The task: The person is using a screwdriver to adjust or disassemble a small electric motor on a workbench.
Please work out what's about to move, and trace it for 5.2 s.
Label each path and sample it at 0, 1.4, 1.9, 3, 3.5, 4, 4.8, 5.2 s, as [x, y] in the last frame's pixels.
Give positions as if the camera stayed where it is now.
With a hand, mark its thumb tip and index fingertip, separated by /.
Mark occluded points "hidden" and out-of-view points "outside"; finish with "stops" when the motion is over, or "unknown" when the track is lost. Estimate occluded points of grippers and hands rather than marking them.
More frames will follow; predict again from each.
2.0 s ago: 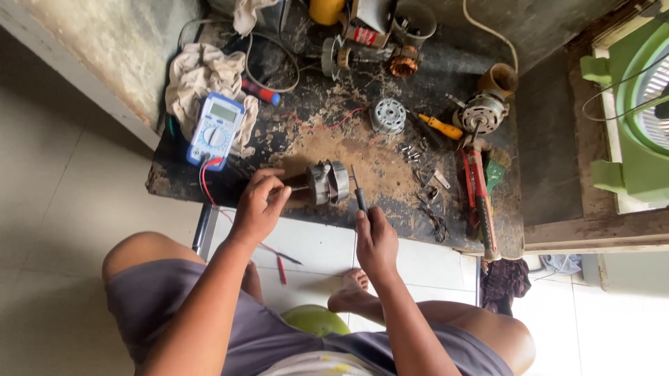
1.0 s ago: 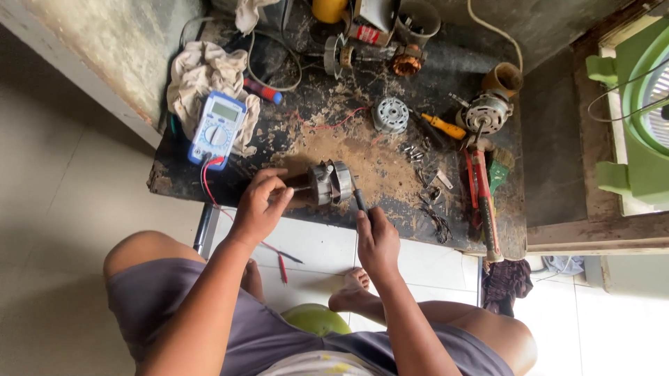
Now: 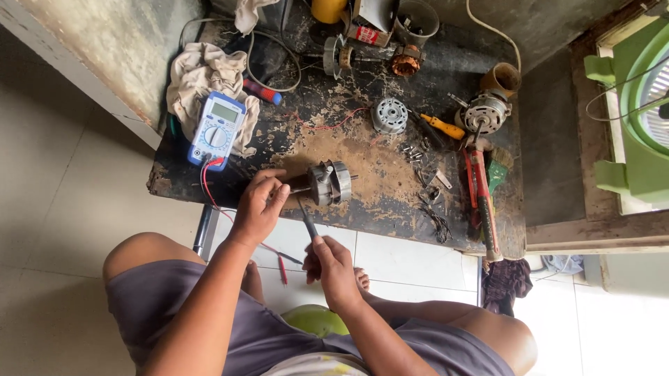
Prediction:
dark-handled screwdriver: [309, 225] hidden hidden [383, 267] [252, 261] [169, 252] [369, 223] [361, 204]
magenta cloth rag: hidden hidden hidden [350, 252] [244, 260] [71, 213] stops
left hand: [287, 188]/[282, 198] [293, 189]/[285, 194] [293, 183]/[286, 188] [294, 188]/[287, 193] [297, 190]/[292, 189] [296, 195]/[295, 190] [292, 194]/[291, 190] [291, 194]/[289, 193]
right hand: [316, 239]/[308, 256] [377, 249]/[374, 251] [373, 246]/[372, 255] [390, 275]/[386, 279] [249, 264]/[248, 270] [159, 254]/[183, 260] [370, 244]/[367, 249] [366, 222]/[364, 223]

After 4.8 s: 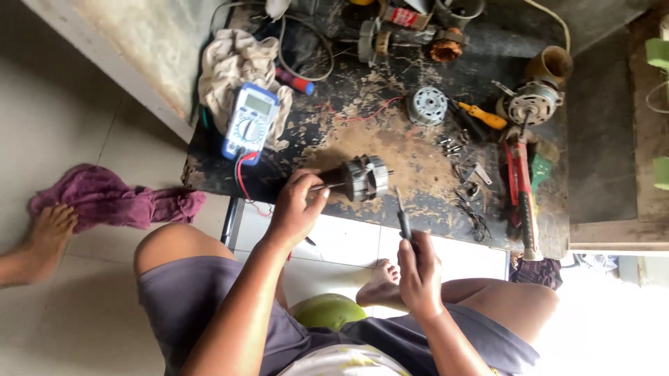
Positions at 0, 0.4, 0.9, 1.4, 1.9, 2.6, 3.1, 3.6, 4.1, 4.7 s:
dark-handled screwdriver: [403, 221] [395, 201] [355, 213] [355, 213] [355, 215] [359, 215] [357, 215] [359, 219] [431, 206] [409, 206]
left hand: [324, 190]/[323, 186] [323, 190]/[321, 188] [327, 197]/[324, 200] [326, 197]/[324, 209] [325, 199]/[317, 209] [318, 205]/[314, 214] [317, 206]/[315, 210] [316, 203]/[315, 219] [316, 199]/[317, 218] [319, 202]/[319, 208]
right hand: [405, 244]/[401, 249] [400, 220]/[397, 220] [358, 234]/[362, 234] [364, 234]/[367, 232] [362, 235]/[366, 237] [362, 234]/[366, 237] [364, 235]/[367, 238] [369, 239]/[371, 244] [430, 225]/[418, 224] [404, 223]/[395, 234]

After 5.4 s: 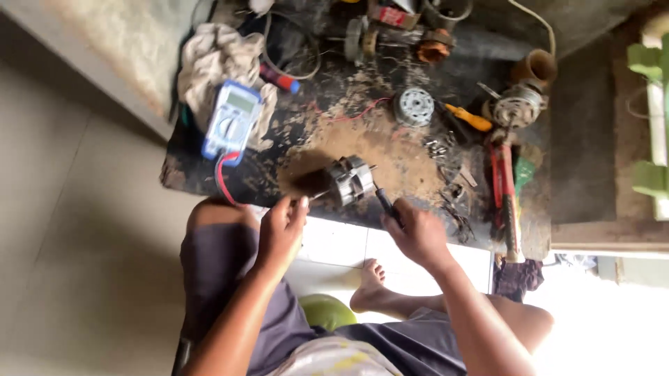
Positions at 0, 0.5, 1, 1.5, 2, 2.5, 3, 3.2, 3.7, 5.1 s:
dark-handled screwdriver: [384, 200] [351, 242] [353, 231] [351, 234] [349, 228] [344, 234] [349, 228] stops
left hand: [302, 205]/[302, 214] [311, 223]/[309, 236] [311, 226]/[306, 229] [311, 225]/[305, 233] [311, 229]/[307, 232] [308, 231]/[305, 237] [310, 232]/[307, 237] [308, 232]/[305, 236] stops
right hand: [388, 217]/[397, 223] [352, 252]/[365, 260] [357, 242]/[364, 251] [361, 243]/[360, 260] [356, 239]/[356, 255] [352, 244]/[350, 259] [358, 243]/[353, 260] [356, 243]/[355, 260] [357, 243]/[356, 261] [356, 242]/[351, 258]

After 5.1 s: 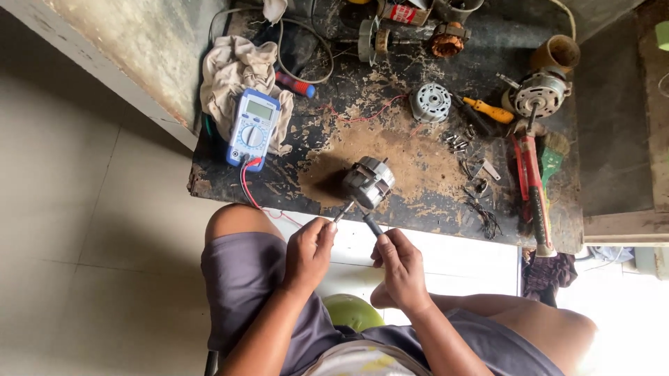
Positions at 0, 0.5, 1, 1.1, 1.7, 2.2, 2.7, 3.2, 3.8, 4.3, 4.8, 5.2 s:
left hand: [331, 227]/[333, 236] [333, 227]/[328, 242] [336, 228]/[330, 230] [331, 225]/[333, 234] [330, 215]/[326, 211] [329, 207]/[325, 211] [317, 223]/[320, 220] [330, 240]/[326, 222] [333, 238]/[330, 230] [329, 233]/[328, 226] [329, 233]/[329, 228] [330, 233]/[330, 233]
right hand: [383, 238]/[378, 254] [380, 233]/[375, 253] [381, 235]/[374, 250] [379, 236]/[374, 253] [385, 232]/[380, 236] [377, 228]/[373, 235] [383, 224]/[375, 232] [378, 222]/[371, 235] [382, 229]/[372, 240] [382, 233]/[377, 246] [382, 242]/[374, 255] [386, 233]/[375, 247]

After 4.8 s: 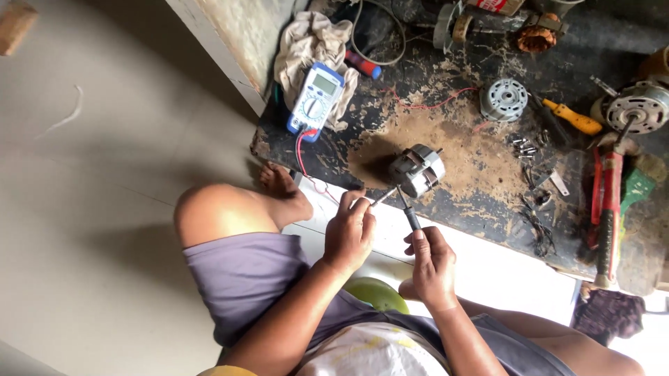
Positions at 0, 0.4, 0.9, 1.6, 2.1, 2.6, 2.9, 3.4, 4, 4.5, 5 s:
dark-handled screwdriver: [412, 217] [415, 213] [412, 209] [405, 210] [402, 210] [407, 211] [402, 211] [415, 216] [425, 218] [427, 209] [439, 209]
left hand: [369, 213]/[370, 209] [369, 214]/[371, 214] [370, 213]/[373, 210] [371, 216]/[372, 215] [374, 228]/[372, 225] [382, 238]/[376, 230] stops
right hand: [420, 232]/[409, 244] [425, 225]/[412, 237] [420, 219]/[407, 232] [416, 221]/[405, 233] [412, 221]/[403, 233] [414, 220]/[406, 233] [410, 221]/[401, 234] [422, 226]/[412, 236] [434, 225]/[424, 234] [437, 216]/[433, 221] [441, 213]/[437, 219]

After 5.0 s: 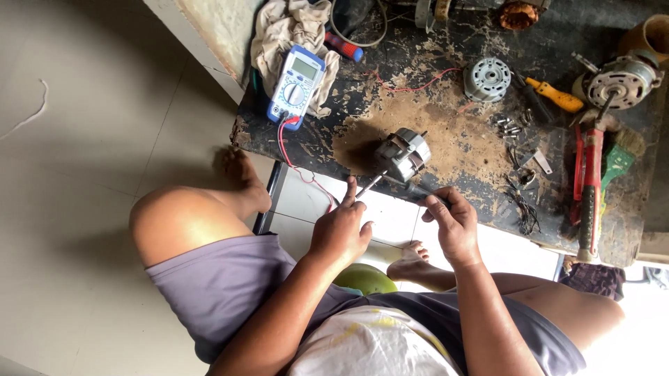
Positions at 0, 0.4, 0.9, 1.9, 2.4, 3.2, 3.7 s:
dark-handled screwdriver: [425, 192] [424, 193] [412, 199] [413, 198] [414, 197] [420, 199] [416, 210]
left hand: [367, 227]/[363, 215] [367, 225]/[363, 215] [370, 225]/[364, 210] [358, 197]/[356, 195] [357, 197]/[357, 196] [350, 185]/[361, 208] [359, 186]/[362, 200]
right hand: [428, 196]/[424, 202] [428, 197]/[426, 202] [426, 200]/[422, 204] [419, 204]/[417, 210] [424, 205]/[416, 209] [421, 205]/[422, 220] [431, 220]/[430, 226]

